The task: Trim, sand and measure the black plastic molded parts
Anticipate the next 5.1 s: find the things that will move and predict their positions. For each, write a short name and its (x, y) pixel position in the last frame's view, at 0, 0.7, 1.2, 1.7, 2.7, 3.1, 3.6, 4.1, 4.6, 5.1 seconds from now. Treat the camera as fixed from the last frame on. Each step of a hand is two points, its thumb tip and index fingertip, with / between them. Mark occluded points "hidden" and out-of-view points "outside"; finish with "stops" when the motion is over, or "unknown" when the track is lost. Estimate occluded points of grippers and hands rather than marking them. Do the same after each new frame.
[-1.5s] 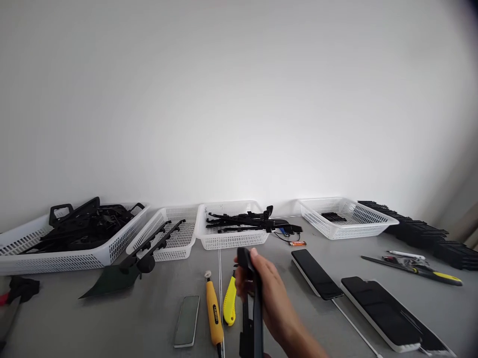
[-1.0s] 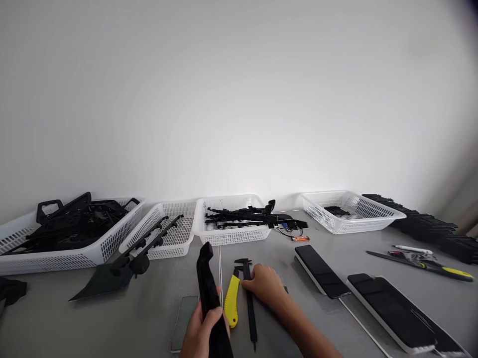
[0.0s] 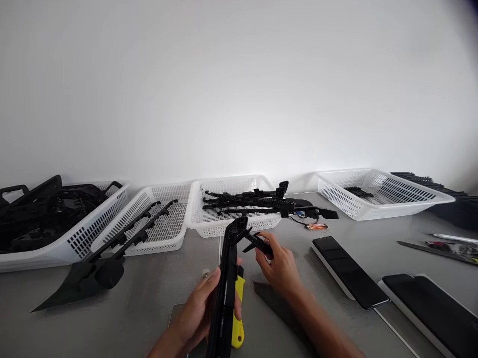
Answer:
long black plastic molded part: (223, 313) (221, 321) (220, 325) (222, 327) (224, 325) (217, 326) (213, 328) (206, 323) (199, 325) (203, 325)
black caliper: (261, 246) (262, 248) (260, 252) (261, 243) (260, 250) (256, 249) (252, 250) (246, 253) (247, 246) (251, 245)
left hand: (221, 262)/(238, 262) (224, 269)/(243, 266) (225, 269)/(242, 267) (226, 268)/(245, 270) (223, 269)/(243, 269) (218, 264)/(240, 268) (217, 261)/(240, 267) (213, 260)/(235, 264) (211, 257)/(235, 259) (211, 257)/(238, 259)
right hand: (257, 247)/(254, 239) (261, 251)/(255, 245) (249, 252)/(243, 241) (256, 244)/(247, 233) (245, 250)/(254, 239) (256, 255)/(254, 248) (250, 255)/(244, 247) (253, 258)/(240, 248) (249, 253)/(247, 243) (250, 251)/(252, 247)

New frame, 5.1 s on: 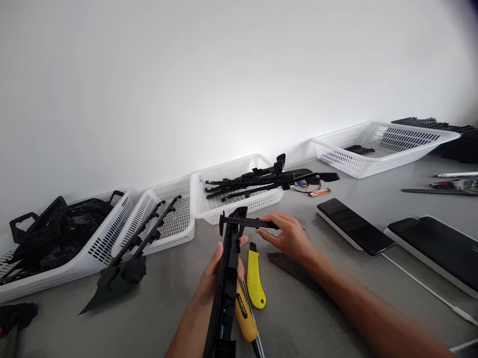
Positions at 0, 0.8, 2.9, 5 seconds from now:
black caliper: (257, 223) (257, 223) (257, 226) (253, 239)
right hand: (257, 229)/(259, 224) (257, 229)/(257, 223) (258, 232)/(256, 220) (255, 245)/(257, 239)

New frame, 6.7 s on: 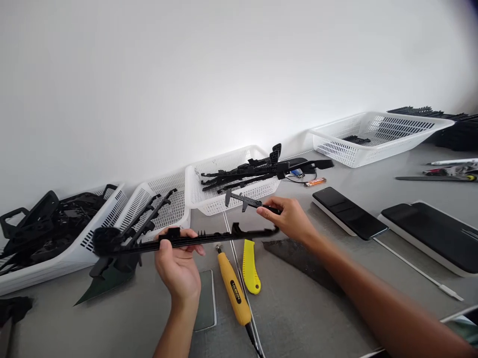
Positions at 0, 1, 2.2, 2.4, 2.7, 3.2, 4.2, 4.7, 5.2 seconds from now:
long black plastic molded part: (183, 240) (268, 290) (240, 301) (237, 302) (233, 299) stops
black caliper: (257, 204) (259, 214) (251, 228) stops
left hand: (166, 238)/(177, 234) (284, 297)/(286, 284) (264, 342)/(273, 338) outside/(270, 338) (253, 333)/(260, 334) outside/(256, 333) (285, 357)/(255, 333) outside/(256, 336) outside/(258, 336)
right hand: (256, 207)/(265, 215) (258, 217)/(260, 216) (255, 234)/(253, 229) (255, 234)/(253, 230) (254, 232)/(252, 227) stops

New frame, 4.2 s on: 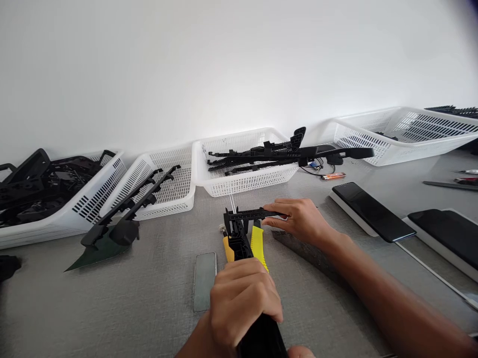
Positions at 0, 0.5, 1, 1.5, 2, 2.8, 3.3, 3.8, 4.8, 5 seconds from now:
long black plastic molded part: (251, 291) (251, 292) (250, 292) (240, 283) (246, 268) (251, 276) (244, 287) (269, 330) (267, 325) (264, 324)
black caliper: (262, 213) (263, 213) (262, 213) (272, 206) (288, 209) stops
yellow utility knife: (258, 245) (258, 245) (258, 245) (258, 245) (258, 245) (258, 245) (255, 251) (257, 245) (251, 204) (252, 206)
left hand: outside/(277, 332) outside/(278, 335) outside/(282, 335) (272, 309)/(246, 263) (272, 281)/(241, 225) (232, 214)/(225, 208) (223, 210)/(214, 205) (247, 219)/(239, 212) (238, 212)/(231, 211) (236, 211)/(229, 209)
right hand: (262, 219)/(262, 212) (262, 219)/(262, 213) (261, 220)/(261, 211) (269, 208)/(270, 204) (253, 207)/(242, 210) (252, 262)/(235, 255) (245, 250)/(245, 242) (253, 240)/(247, 230) (252, 212)/(256, 210) (257, 207)/(251, 197)

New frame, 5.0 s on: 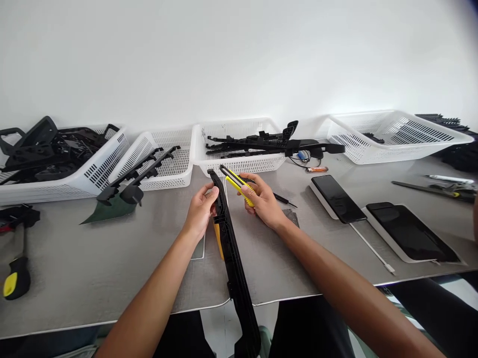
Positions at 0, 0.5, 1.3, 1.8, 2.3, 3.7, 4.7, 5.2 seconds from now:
yellow utility knife: (238, 185) (229, 191) (235, 189) (235, 192) (235, 195) (244, 199) stops
left hand: (223, 186)/(219, 187) (212, 182)/(212, 188) (211, 182)/(209, 190) (213, 182)/(211, 188) (223, 186)/(220, 191) (227, 190)/(227, 193) (230, 191)/(230, 193) (230, 192)/(231, 192)
right hand: (241, 185)/(239, 178) (235, 207)/(226, 198) (238, 193)/(247, 196) (233, 203)/(241, 203) (232, 207)/(237, 206) (238, 200)/(224, 186) (240, 197)/(229, 181) (239, 198)/(226, 184)

